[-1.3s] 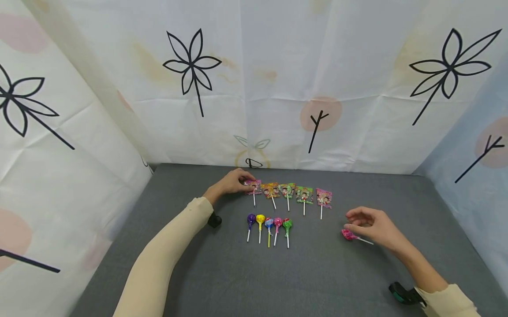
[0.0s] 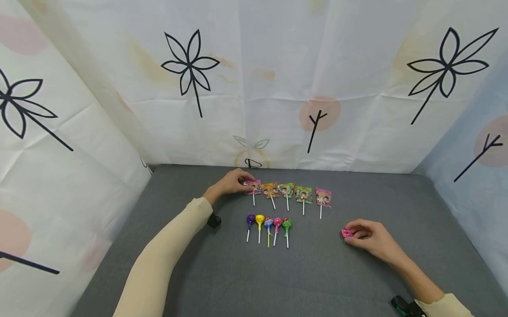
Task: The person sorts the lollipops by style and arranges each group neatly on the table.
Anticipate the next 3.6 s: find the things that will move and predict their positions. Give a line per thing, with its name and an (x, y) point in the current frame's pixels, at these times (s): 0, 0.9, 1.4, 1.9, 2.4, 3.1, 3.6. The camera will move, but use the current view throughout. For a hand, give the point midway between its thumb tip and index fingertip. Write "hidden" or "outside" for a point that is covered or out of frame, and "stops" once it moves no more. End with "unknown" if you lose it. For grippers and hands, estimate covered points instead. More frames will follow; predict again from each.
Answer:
pink round lollipop: (348, 233) (340, 228) (334, 225) (325, 225) (317, 227) (302, 224) hidden
right hand: (345, 235) (339, 231) (331, 222) (323, 225) (316, 226) (303, 223) unknown

